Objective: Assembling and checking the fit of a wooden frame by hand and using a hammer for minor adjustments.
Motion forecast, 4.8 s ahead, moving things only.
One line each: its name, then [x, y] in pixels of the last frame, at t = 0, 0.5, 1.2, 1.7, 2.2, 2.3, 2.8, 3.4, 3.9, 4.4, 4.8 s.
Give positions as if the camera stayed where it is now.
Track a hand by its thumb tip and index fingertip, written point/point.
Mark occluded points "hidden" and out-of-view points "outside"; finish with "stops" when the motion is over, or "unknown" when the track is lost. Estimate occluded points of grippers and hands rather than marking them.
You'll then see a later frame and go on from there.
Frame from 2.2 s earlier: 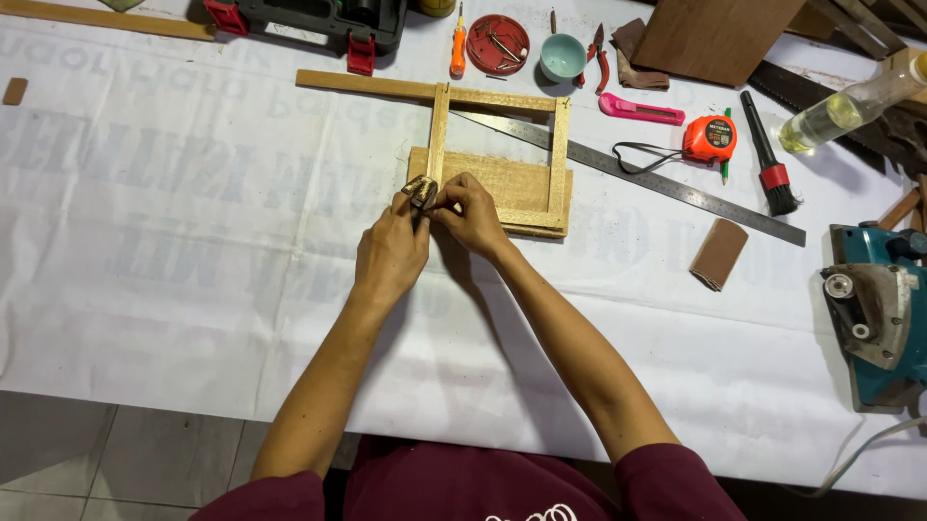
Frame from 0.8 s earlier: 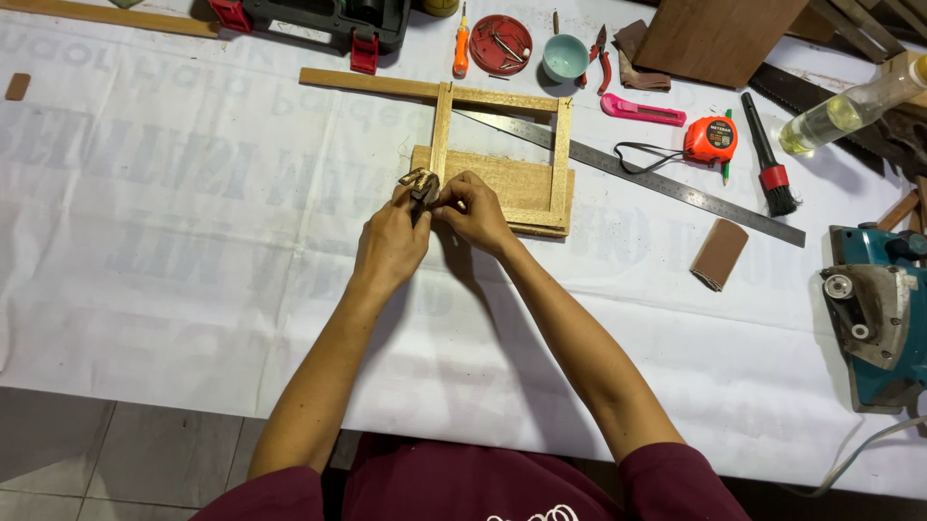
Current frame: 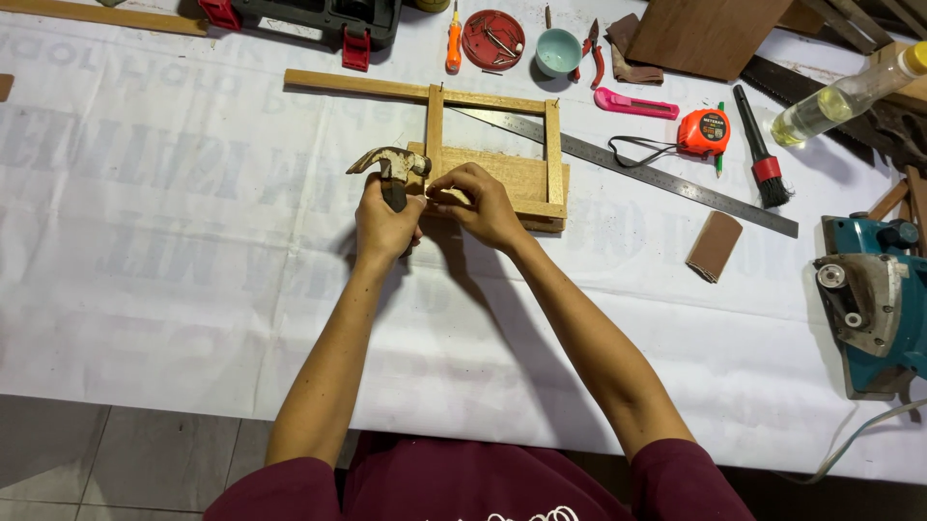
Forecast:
claw hammer with black handle: [392, 184] [391, 184] [403, 188] [410, 195] [405, 189] [412, 196] [404, 191] [387, 188] [390, 180] stops
left hand: [420, 196]/[407, 193] [412, 195]/[399, 188] [412, 204]/[412, 201] [418, 213]/[412, 209] [413, 201]/[414, 196] [417, 215]/[414, 208] [412, 203]/[414, 196] [403, 199]/[396, 187] [408, 189]/[396, 179] [418, 194]/[405, 181] [419, 194]/[407, 182]

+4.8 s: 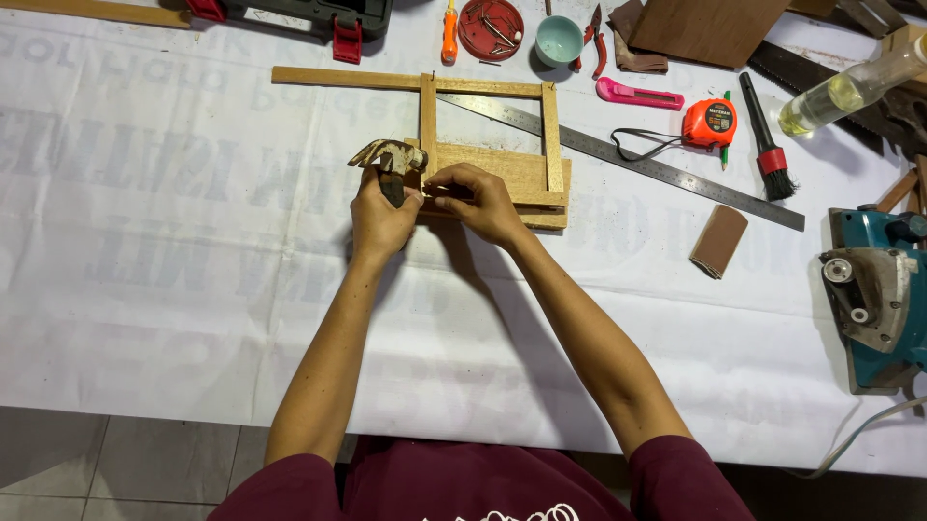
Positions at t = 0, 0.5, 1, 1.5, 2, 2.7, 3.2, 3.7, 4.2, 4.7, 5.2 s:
claw hammer with black handle: [391, 177] [401, 189] [409, 191] [404, 187] [428, 189] [525, 198] [614, 211] [657, 219] [651, 223] [609, 244] [609, 244]
left hand: [418, 193]/[404, 181] [412, 205]/[407, 198] [413, 211]/[404, 194] [413, 208]/[400, 185] [445, 202]/[431, 187] [535, 211]/[527, 185] [636, 225]/[631, 199] [666, 237]/[671, 210] [664, 239]/[668, 213] [649, 217]/[658, 190] [547, 188]/[552, 163]
right hand: [437, 204]/[431, 184] [432, 203]/[432, 193] [435, 203]/[436, 196] [434, 206]/[434, 197] [449, 201]/[450, 183] [546, 203]/[552, 173] [657, 222]/[652, 195] [696, 225]/[695, 212] [688, 228]/[690, 218] [658, 217]/[664, 196] [550, 195]/[554, 169]

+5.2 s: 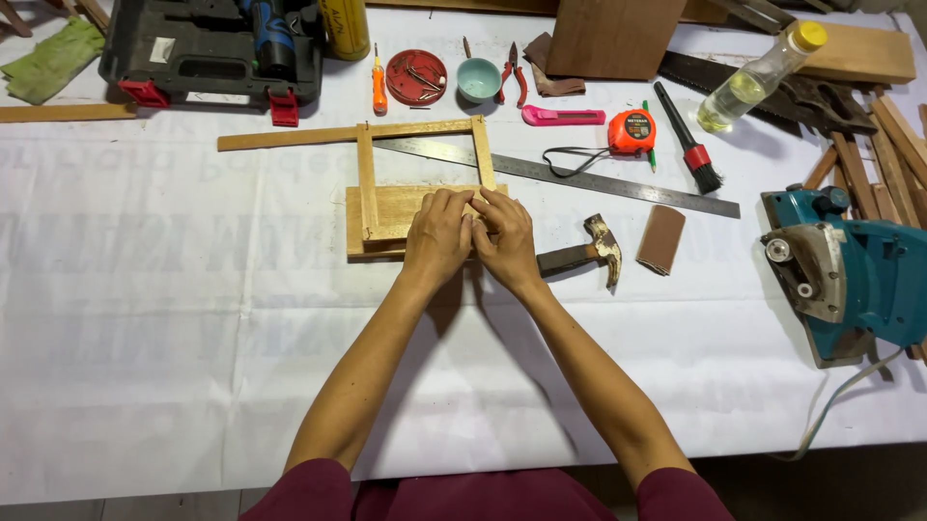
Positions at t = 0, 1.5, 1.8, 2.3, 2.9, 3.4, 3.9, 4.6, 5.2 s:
left hand: [468, 218]/[469, 194] [383, 68]/[390, 58] [372, 68]/[375, 58] [367, 66]/[374, 60] [372, 67]/[381, 63] [368, 66]/[375, 55] [376, 68]/[377, 65] [381, 78]/[372, 56] [399, 98]/[402, 88]
right hand: [475, 223]/[475, 200] [418, 79]/[400, 56] [420, 81]/[398, 61] [404, 81]/[403, 76] [403, 85]/[397, 74] [402, 86]/[396, 78] [401, 89]/[394, 77] [404, 84]/[397, 64] [416, 99]/[420, 98]

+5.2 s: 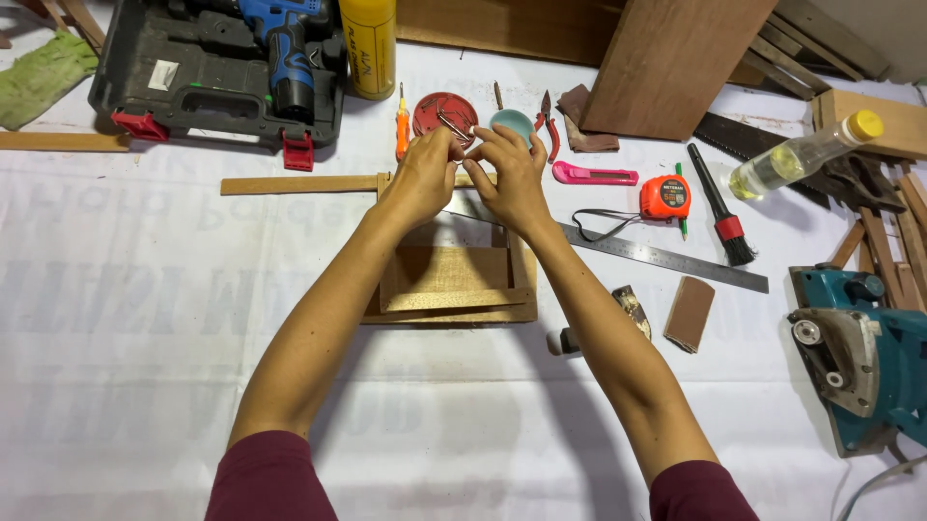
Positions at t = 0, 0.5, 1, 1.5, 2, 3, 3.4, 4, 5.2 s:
claw hammer with black handle: [608, 326] [608, 326] [608, 326] [608, 326] [608, 326] [608, 326] [608, 326] [618, 307] [473, 285]
small metal nail: [459, 156] [489, 262] hidden hidden hidden [514, 309] [560, 296] [645, 314] [505, 292]
left hand: [448, 162]/[453, 153] [477, 274]/[489, 272] [488, 317]/[485, 289] [470, 311]/[468, 305] [461, 311]/[457, 310] [511, 309]/[516, 304] [555, 299]/[552, 296] [623, 342]/[628, 298] [493, 304]/[475, 289]
right hand: [467, 165]/[471, 163] [495, 266]/[500, 259] [520, 320]/[524, 291] [516, 318]/[514, 297] [507, 323]/[507, 304] [517, 317]/[515, 298] [557, 307]/[562, 283] [648, 321]/[652, 305] [512, 298]/[507, 290]

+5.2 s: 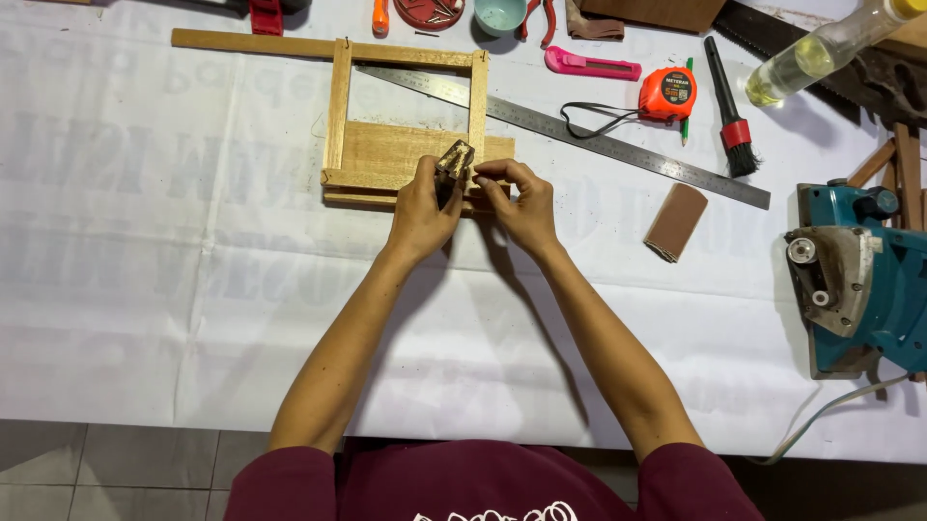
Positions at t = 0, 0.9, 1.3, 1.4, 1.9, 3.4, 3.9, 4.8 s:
claw hammer with black handle: [449, 175] [448, 178] [452, 179] [451, 179] [450, 178] [464, 174] [466, 166] [468, 175]

